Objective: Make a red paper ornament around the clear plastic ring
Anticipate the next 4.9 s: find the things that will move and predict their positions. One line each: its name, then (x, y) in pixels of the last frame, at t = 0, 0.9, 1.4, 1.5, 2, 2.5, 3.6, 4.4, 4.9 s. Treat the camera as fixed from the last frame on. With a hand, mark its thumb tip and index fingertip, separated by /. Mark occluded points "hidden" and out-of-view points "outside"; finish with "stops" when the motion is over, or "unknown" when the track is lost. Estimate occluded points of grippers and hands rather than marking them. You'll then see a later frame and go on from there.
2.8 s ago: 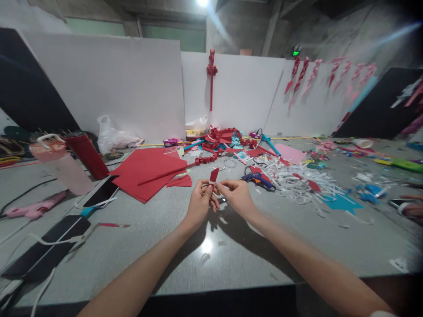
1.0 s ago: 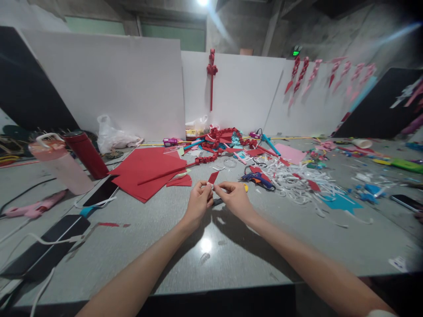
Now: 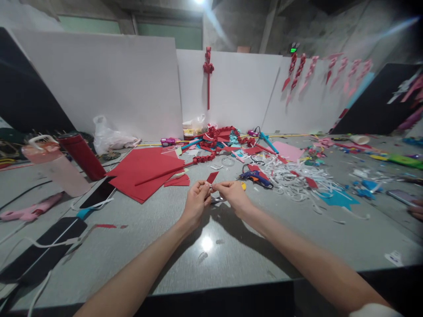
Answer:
thin white tape ring: (218, 195) (220, 197) (215, 208) (218, 211) (215, 214) stops
small red paper strip: (211, 179) (208, 174) (204, 172) (205, 173) (216, 179) (215, 185) (216, 193) (216, 190) (216, 189)
left hand: (212, 182)/(209, 187) (209, 178)/(202, 188) (207, 177)/(201, 182) (207, 178)/(202, 181) (215, 184)/(210, 188) (217, 186)/(212, 191) (219, 194)/(212, 199) (217, 192)/(210, 196) (216, 190)/(210, 195)
right hand: (212, 185)/(212, 192) (217, 184)/(217, 190) (208, 207)/(220, 213) (209, 206)/(217, 212) (213, 184)/(213, 184) (215, 181)/(216, 185) (216, 192)/(217, 195) (227, 176)/(229, 184) (223, 178)/(222, 182)

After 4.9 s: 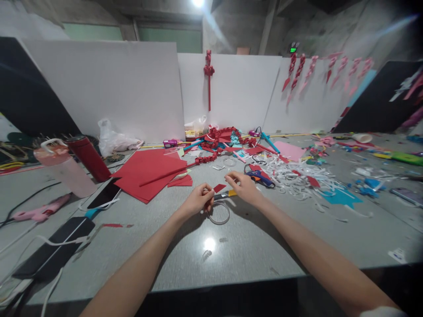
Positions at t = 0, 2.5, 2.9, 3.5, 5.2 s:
black smartphone with light edge: (104, 194) hidden hidden (109, 177) (117, 190)

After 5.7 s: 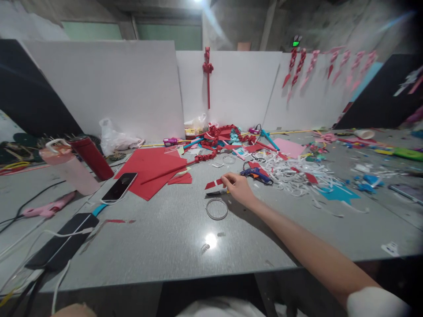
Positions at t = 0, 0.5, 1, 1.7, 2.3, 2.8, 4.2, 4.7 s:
small red paper strip: (214, 183) (216, 183) (218, 199) (216, 201) (212, 183) (212, 182) (210, 186) (211, 186)
right hand: (222, 178)/(222, 184) (220, 177)/(222, 177) (215, 184)/(218, 187) (213, 185)/(217, 186) (213, 184)/(209, 178) (214, 183)/(210, 180) (216, 180)/(216, 186) (218, 178)/(219, 189)

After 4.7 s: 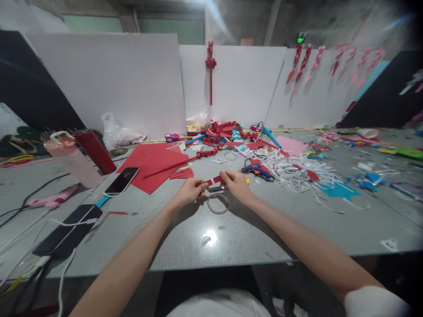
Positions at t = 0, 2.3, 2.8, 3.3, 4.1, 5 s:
small red paper strip: (213, 180) (212, 178) (216, 179) (219, 191) (218, 187) (216, 189)
right hand: (219, 173)/(221, 184) (221, 171)/(222, 183) (220, 171)/(223, 174) (217, 175)/(220, 180) (217, 173)/(216, 179) (216, 177)/(217, 182)

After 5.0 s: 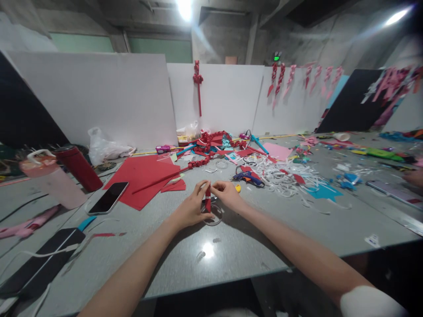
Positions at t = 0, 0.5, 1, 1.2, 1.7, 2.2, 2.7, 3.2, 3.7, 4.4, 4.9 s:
small red paper strip: (208, 200) (208, 201) (203, 194) (203, 193) (200, 188) (198, 189) (199, 189) (201, 188) stops
left hand: (213, 217)/(213, 182) (213, 216)/(215, 184) (212, 207)/(207, 178) (212, 205)/(204, 177) (206, 192)/(196, 173) (197, 183)/(192, 173) (201, 186)/(195, 176) (204, 191)/(198, 176) (205, 192)/(200, 177) (201, 187)/(198, 179) (203, 190)/(199, 181)
right hand: (208, 188)/(209, 193) (208, 191)/(206, 193) (207, 190)/(207, 187) (208, 189)/(208, 186) (208, 188)/(207, 185) (203, 204)/(203, 185) (202, 201)/(203, 188) (202, 202)/(206, 176) stops

